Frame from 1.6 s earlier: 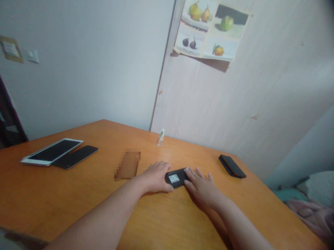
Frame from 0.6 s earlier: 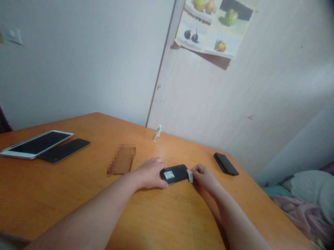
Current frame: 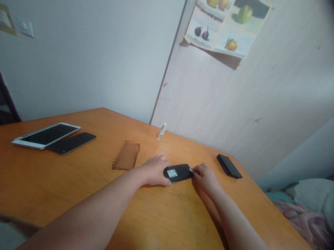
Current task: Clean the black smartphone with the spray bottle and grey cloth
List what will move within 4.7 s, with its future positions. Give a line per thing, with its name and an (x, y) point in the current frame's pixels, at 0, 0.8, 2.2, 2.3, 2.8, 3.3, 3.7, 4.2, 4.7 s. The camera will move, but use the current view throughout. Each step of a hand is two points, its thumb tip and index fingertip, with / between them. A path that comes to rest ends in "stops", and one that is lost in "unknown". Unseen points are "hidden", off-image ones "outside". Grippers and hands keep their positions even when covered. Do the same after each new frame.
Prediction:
small grey cloth: (192, 170) (176, 176) (178, 165) (178, 165) (182, 165) (180, 171) (186, 170) (175, 172) (174, 168)
left hand: (170, 185)/(170, 172) (169, 185)/(170, 173) (169, 185)/(170, 163) (169, 185)/(169, 161) (169, 185)/(169, 161) (169, 185)/(168, 172) stops
right hand: (194, 173)/(190, 173) (180, 186)/(175, 176) (178, 174)/(175, 167) (178, 174)/(175, 166) (180, 174)/(180, 165) (181, 180)/(179, 171) (184, 182)/(184, 171) (177, 185)/(174, 173) (177, 178)/(174, 169)

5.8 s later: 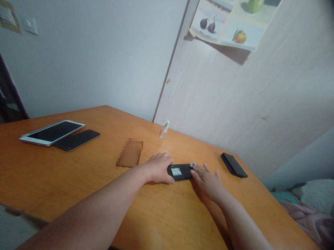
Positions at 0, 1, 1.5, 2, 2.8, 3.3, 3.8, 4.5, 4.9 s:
black smartphone with white label: (181, 172) (182, 171) (184, 170) (182, 170) (181, 170) (182, 170) (182, 172) (189, 169) (189, 171)
small grey cloth: (193, 165) (198, 172) (198, 176) (191, 177) hidden hidden hidden hidden hidden
left hand: (173, 183)/(173, 168) (172, 182)/(173, 170) (172, 180)/(174, 170) (172, 179)/(174, 169) (172, 180)/(174, 170) (172, 180)/(173, 170) (173, 180)/(174, 170) (172, 178)/(175, 158) (175, 181)/(176, 171)
right hand: (191, 172)/(190, 166) (196, 180)/(193, 178) (198, 177)/(201, 186) (191, 178)/(192, 185) (186, 177)/(184, 173) (188, 172)/(187, 168) (187, 167)/(186, 165) (178, 175)/(173, 166) (180, 180)/(177, 167)

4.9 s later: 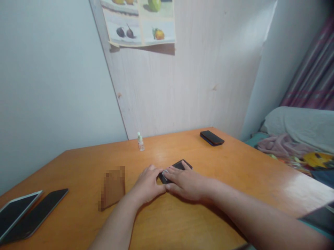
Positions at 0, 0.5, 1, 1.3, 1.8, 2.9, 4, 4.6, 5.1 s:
black smartphone with white label: (176, 168) (175, 169) (175, 169) (173, 172) (175, 169) (171, 174) stops
small grey cloth: hidden hidden hidden hidden hidden hidden (182, 160) (188, 165) (186, 171)
right hand: (169, 183)/(165, 172) (171, 188)/(167, 177) (173, 194)/(169, 177) (175, 186)/(177, 175) (171, 185)/(169, 175) (173, 182)/(169, 170) (183, 170)/(183, 165) (188, 172)/(192, 173) (192, 166)/(190, 168)

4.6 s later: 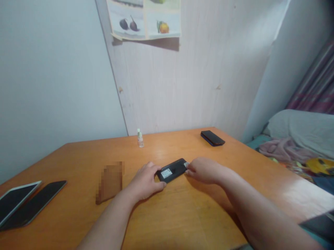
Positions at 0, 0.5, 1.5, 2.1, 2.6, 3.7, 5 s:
black smartphone with white label: (172, 171) (171, 171) (167, 174) (164, 175) (169, 174) stops
small grey cloth: (186, 165) (184, 170) hidden (164, 172) (175, 167) (188, 164) (176, 164)
left hand: (163, 184)/(164, 173) (163, 184)/(164, 172) (165, 186)/(163, 177) (166, 185)/(162, 162) (166, 186)/(162, 164) (167, 186)/(164, 173) (166, 185)/(162, 167)
right hand: (186, 171)/(190, 173) (190, 166)/(188, 167) (173, 172)/(170, 168) (168, 174)/(164, 169) (179, 169)/(173, 166) (189, 165)/(188, 167) (177, 170)/(174, 164)

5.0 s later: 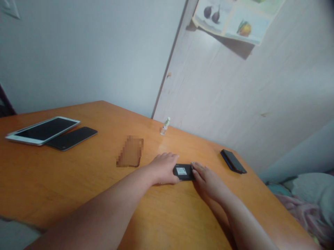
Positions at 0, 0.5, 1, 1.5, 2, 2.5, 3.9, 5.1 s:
black smartphone with white label: (185, 172) (185, 172) (185, 172) (187, 172) (186, 171) (189, 168) (193, 227) outside
small grey cloth: (193, 167) (194, 167) (196, 168) (197, 167) (198, 166) (202, 162) outside hidden
left hand: (177, 180)/(179, 162) (177, 180)/(179, 160) (178, 181)/(179, 163) (177, 181)/(178, 168) (178, 180)/(175, 167) (177, 177)/(179, 163) (180, 226)/(182, 202) unknown
right hand: (192, 173)/(189, 165) (193, 170)/(191, 163) (195, 176)/(192, 166) (199, 172)/(194, 172) (199, 167)/(197, 167) (201, 161)/(201, 164) outside/(211, 243) unknown

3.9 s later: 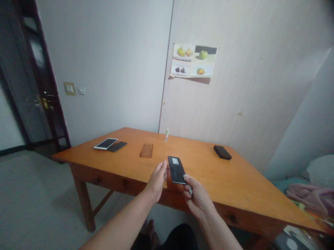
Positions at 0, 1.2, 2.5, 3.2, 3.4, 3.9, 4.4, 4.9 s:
black smartphone with white label: (177, 170) (177, 183) (180, 195) (179, 193) (181, 203) (179, 195) (179, 196) (186, 199)
small grey cloth: (190, 192) (182, 194) (187, 174) (178, 193) (189, 175) (186, 182) (185, 193) (196, 196)
left hand: (167, 162)/(172, 163) (184, 196)/(183, 186) (186, 216)/(184, 194) (184, 214)/(184, 198) (188, 223)/(187, 202) (181, 221)/(183, 197) (177, 220)/(182, 197) (185, 218)/(188, 197)
right hand: (186, 176)/(188, 178) (187, 192)/(188, 194) (189, 176)/(194, 182) (181, 187)/(186, 190) (190, 176)/(195, 180) (190, 181)/(194, 186) (190, 187)/(193, 193) (201, 188)/(204, 196)

